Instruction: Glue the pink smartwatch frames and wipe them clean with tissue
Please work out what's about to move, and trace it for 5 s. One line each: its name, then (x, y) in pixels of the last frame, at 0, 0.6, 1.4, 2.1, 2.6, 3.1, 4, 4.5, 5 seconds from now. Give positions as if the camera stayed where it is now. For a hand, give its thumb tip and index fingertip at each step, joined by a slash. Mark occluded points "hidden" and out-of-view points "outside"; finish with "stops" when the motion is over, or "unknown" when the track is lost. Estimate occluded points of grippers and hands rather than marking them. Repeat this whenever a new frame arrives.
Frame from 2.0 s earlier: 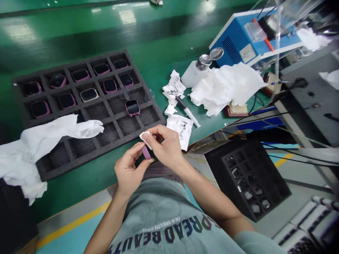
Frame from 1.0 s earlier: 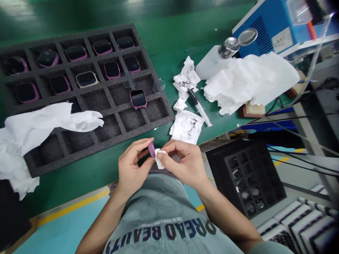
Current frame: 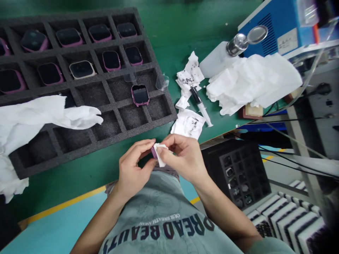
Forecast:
small folded white tissue: (160, 153) (159, 153) (162, 158) (160, 153) (162, 146) (155, 151) (156, 161) (165, 156) (161, 157)
left hand: (156, 157)/(157, 145) (155, 159)/(158, 147) (158, 159)/(157, 147) (161, 160)/(156, 144) (160, 160)/(153, 137) (160, 164)/(156, 142) (157, 159)/(153, 138) (158, 157)/(150, 137) (155, 156)/(153, 137)
right hand: (158, 150)/(161, 152) (159, 153)/(162, 155) (159, 154)/(161, 157) (159, 148)/(158, 151) (161, 142)/(159, 143) (158, 148)/(154, 153) (159, 152)/(156, 157) (164, 152)/(164, 155) (161, 155)/(162, 157)

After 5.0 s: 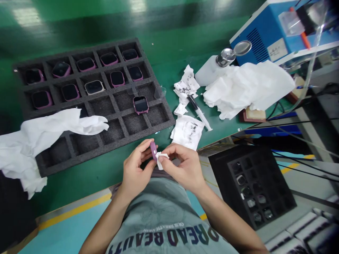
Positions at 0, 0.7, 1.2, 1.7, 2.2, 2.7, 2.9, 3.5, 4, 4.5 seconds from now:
pink smartwatch frame: (154, 150) (158, 154) (153, 153) (145, 155) (136, 164) (146, 158) (149, 157) (151, 155) (153, 160) (153, 155)
small folded white tissue: (161, 159) (164, 152) (163, 158) (140, 171) (170, 135) (169, 153) (151, 166) (171, 143) (148, 155) (168, 146)
left hand: (156, 159)/(153, 141) (154, 161)/(159, 144) (157, 162)/(153, 142) (150, 171)/(149, 148) (135, 174)/(136, 146) (153, 168)/(142, 150) (158, 167)/(144, 149) (161, 165)/(147, 145) (159, 166)/(153, 149) (162, 164)/(149, 149)
right hand: (161, 157)/(161, 159) (158, 147)/(163, 150) (167, 152)/(162, 154) (149, 157)/(141, 163) (172, 133)/(170, 136) (170, 150)/(167, 154) (157, 160)/(150, 166) (170, 141)/(170, 145) (149, 151)/(146, 155) (169, 143)/(168, 146)

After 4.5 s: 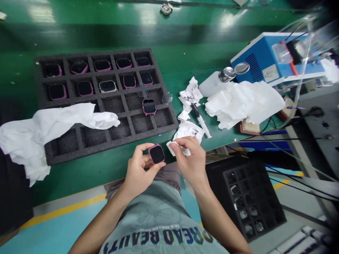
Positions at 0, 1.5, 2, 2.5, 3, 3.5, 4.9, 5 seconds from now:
pink smartwatch frame: (157, 154) (157, 155) (153, 157) (151, 152) (147, 153) (146, 161) (135, 142) (134, 140)
small folded white tissue: (172, 147) (161, 165) (169, 144) (171, 155) (169, 146) (173, 153) (165, 121) (165, 121)
left hand: (165, 163)/(153, 148) (164, 168)/(158, 149) (162, 165)/(150, 149) (148, 159)/(150, 147) (146, 158)/(143, 151) (159, 172)/(143, 152) (145, 149)/(132, 130) (143, 149)/(130, 128)
right hand: (172, 143)/(171, 147) (160, 161)/(158, 165) (170, 140)/(169, 143) (173, 150)/(172, 155) (172, 140)/(172, 146) (173, 150)/(175, 155) (170, 104)/(169, 104) (171, 94)/(170, 98)

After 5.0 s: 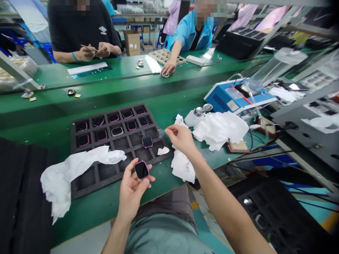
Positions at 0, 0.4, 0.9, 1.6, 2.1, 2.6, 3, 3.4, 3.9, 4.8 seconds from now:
pink smartwatch frame: (141, 170) (142, 174) (150, 179) (150, 180) (151, 180) (158, 185) (161, 187) (162, 185) (159, 183) (164, 173)
clear protective film: (160, 133) (164, 133) (151, 179) (149, 180) (151, 180) hidden hidden hidden hidden hidden
left hand: (148, 177)/(138, 160) (141, 185)/(136, 161) (149, 190)/(146, 163) (150, 187)/(148, 165) (150, 185)/(148, 164) (163, 196)/(155, 168) (171, 202)/(160, 174) (168, 197)/(163, 175) (157, 188)/(159, 179) (158, 180)/(154, 173)
right hand: (166, 132)/(166, 134) (168, 131)/(170, 139) (154, 171)/(162, 180) (151, 174)/(158, 183) (152, 174)/(159, 183) (158, 178)/(155, 176) (163, 180)/(156, 177) (166, 179)/(160, 176) (165, 187)/(159, 179) (165, 171)/(159, 166)

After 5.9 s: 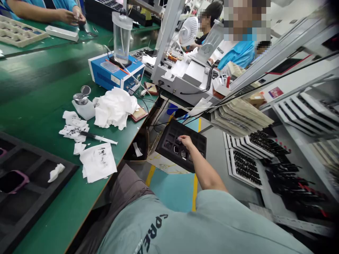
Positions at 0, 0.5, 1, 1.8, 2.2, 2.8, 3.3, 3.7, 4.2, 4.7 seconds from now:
pink smartwatch frame: (12, 182) (12, 182) (10, 200) outside (32, 216) (55, 212) (61, 209) (65, 211) (71, 204) (79, 204)
glue-stained tissue sheet: (98, 162) (98, 162) (98, 162) (98, 162) (98, 162) (96, 173) (86, 177) (87, 181) (87, 175) (79, 179)
glue syringe: (98, 138) (98, 138) (98, 138) (98, 146) (97, 141) (102, 142) stops
right hand: (190, 137)/(191, 135) (170, 136)/(170, 135) (130, 146)/(132, 141) (113, 149)/(113, 149) (112, 144)/(112, 143) (102, 151)/(106, 150) (93, 166)/(95, 163) (89, 179)/(94, 180) (87, 178)/(88, 178) (82, 190)/(76, 192)

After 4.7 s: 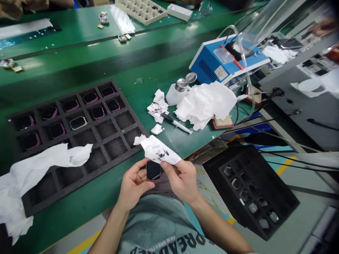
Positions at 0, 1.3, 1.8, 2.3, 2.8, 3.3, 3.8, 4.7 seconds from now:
pink smartwatch frame: (154, 170) (151, 165) (144, 172) (149, 171) (149, 171) (153, 174) (154, 178) (157, 186)
glue-stained tissue sheet: (160, 151) (170, 160) (170, 147) (163, 151) (160, 154) (154, 155) (155, 156) (152, 166)
left hand: (155, 183)/(151, 159) (158, 177)/(148, 157) (149, 185)/(141, 162) (154, 184)/(144, 160) (155, 183)/(146, 159) (159, 184)/(154, 162) (161, 186)/(157, 165) (159, 190)/(154, 178)
right hand: (162, 162)/(155, 159) (170, 174)/(167, 170) (173, 155)/(169, 150) (162, 158)/(158, 157) (159, 164)/(154, 162) (157, 161)/(151, 161) (159, 161)/(153, 160) (158, 165)/(151, 166)

